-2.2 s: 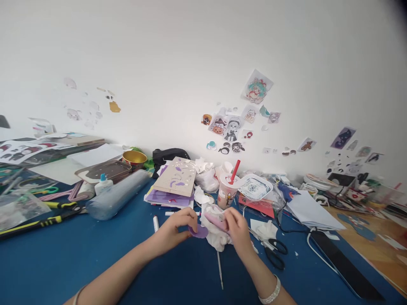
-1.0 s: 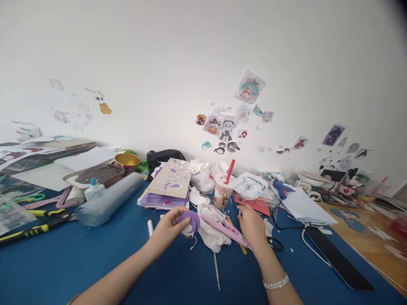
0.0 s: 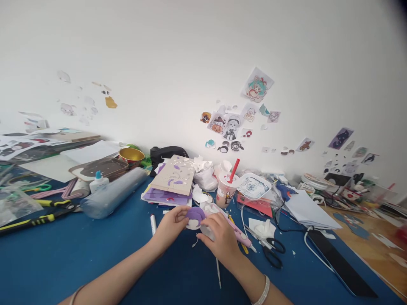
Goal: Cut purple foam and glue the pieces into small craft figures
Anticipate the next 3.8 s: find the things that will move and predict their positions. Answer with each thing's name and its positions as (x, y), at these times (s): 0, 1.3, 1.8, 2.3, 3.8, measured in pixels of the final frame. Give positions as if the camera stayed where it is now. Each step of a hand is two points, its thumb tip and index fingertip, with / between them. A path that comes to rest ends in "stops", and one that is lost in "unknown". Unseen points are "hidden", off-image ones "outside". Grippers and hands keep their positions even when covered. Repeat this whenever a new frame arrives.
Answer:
purple and white foam head: (195, 220) (194, 221) (193, 220) (194, 223) (191, 237)
purple foam crescent: (195, 213) (195, 214) (195, 213) (196, 216) (189, 226)
left hand: (192, 219)/(194, 211) (193, 218)/(196, 211) (192, 219)/(194, 211) (191, 219)/(196, 212) (280, 259)/(268, 220)
right hand: (198, 234)/(199, 225) (206, 219)/(203, 226) (217, 213)/(216, 219) (206, 223)/(204, 226) unknown

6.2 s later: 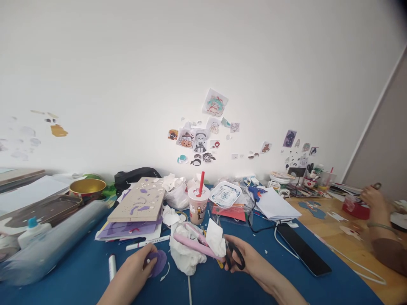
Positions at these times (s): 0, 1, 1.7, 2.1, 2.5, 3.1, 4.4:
purple foam crescent: (151, 257) (151, 257) (151, 257) (151, 257) (151, 257) (152, 260) (172, 232)
black-handled scissors: (231, 252) (245, 244) (238, 256) (245, 255) (210, 234) (196, 241) (186, 253)
white tissue: (216, 237) (228, 245) (227, 235) (227, 230) stops
left hand: (154, 255)/(156, 261) (225, 251)/(227, 239) (224, 253)/(227, 249) (223, 232)/(224, 215) (149, 246)/(147, 250) (152, 272)/(153, 255) (176, 231)/(175, 241)
right hand: (228, 252)/(221, 237) (245, 242)/(234, 244) (232, 259)/(226, 251) (247, 252)/(229, 247) (201, 230)/(204, 229) (183, 242)/(188, 234) (173, 263)/(177, 244)

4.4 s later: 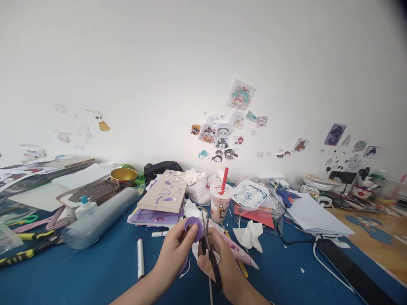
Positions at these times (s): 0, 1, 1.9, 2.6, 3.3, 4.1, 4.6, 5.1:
purple foam crescent: (195, 226) (190, 231) (187, 233) (188, 232) (186, 232) stops
black-handled scissors: (209, 252) (205, 256) stops
left hand: (198, 225)/(197, 235) (196, 230)/(192, 242) stops
right hand: (195, 260)/(199, 239) (196, 272)/(195, 251) (192, 274)/(194, 253) (193, 272)/(193, 253) (191, 276)/(194, 253) (193, 274)/(196, 254) (195, 271)/(192, 253) (194, 271)/(196, 254)

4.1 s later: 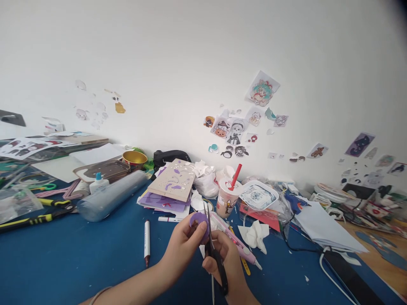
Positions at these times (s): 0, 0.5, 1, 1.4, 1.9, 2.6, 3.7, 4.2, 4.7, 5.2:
purple foam crescent: (200, 221) (200, 221) (199, 220) (198, 220) (200, 225) (198, 225) (197, 224) (196, 224) (197, 226) (198, 230)
left hand: (208, 221)/(203, 231) (207, 222)/(202, 232) (207, 221)/(202, 231) (206, 219)/(201, 231) (207, 221)/(199, 236) (204, 221)/(200, 238) (202, 223)/(199, 239) (203, 222)/(200, 238) (202, 221)/(200, 240) (206, 225)/(197, 240)

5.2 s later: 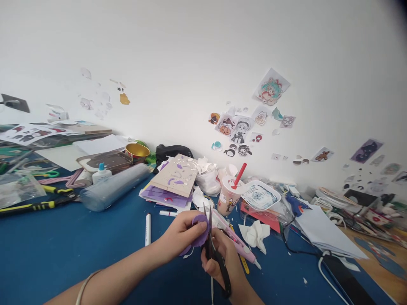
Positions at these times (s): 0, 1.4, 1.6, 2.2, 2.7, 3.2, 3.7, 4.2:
left hand: (209, 222)/(200, 236) (210, 224)/(201, 242) stops
right hand: (208, 265)/(200, 245) (205, 264)/(201, 247) (203, 267)/(203, 245) (206, 266)/(199, 244) (201, 264)/(202, 245) (200, 263)/(201, 245) (199, 257)/(205, 243) (202, 265)/(200, 245)

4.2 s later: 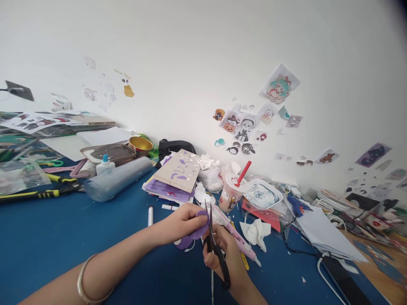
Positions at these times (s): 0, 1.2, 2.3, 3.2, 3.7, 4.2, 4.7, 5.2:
purple and white foam head: (184, 243) (184, 243) (184, 243) (182, 246) (200, 230) (214, 213) (217, 219) (209, 213)
purple foam crescent: (201, 225) (218, 218) (177, 276) stops
black-handled scissors: (213, 244) (233, 224) (185, 255) (210, 234) (217, 227) (229, 221) (230, 222) (214, 234)
left hand: (212, 217)/(205, 238) (221, 221)/(219, 232) (186, 215)/(190, 220) (175, 249)/(185, 229) (197, 229)/(198, 220) (212, 207)/(206, 206) (214, 213)/(210, 206) (209, 205)/(203, 202)
right hand: (206, 260)/(203, 240) (218, 223)/(230, 212) (182, 273)/(181, 251) (199, 236)/(205, 220) (205, 226)/(211, 215) (216, 217)/(222, 212) (217, 217)/(224, 211) (203, 234)/(204, 226)

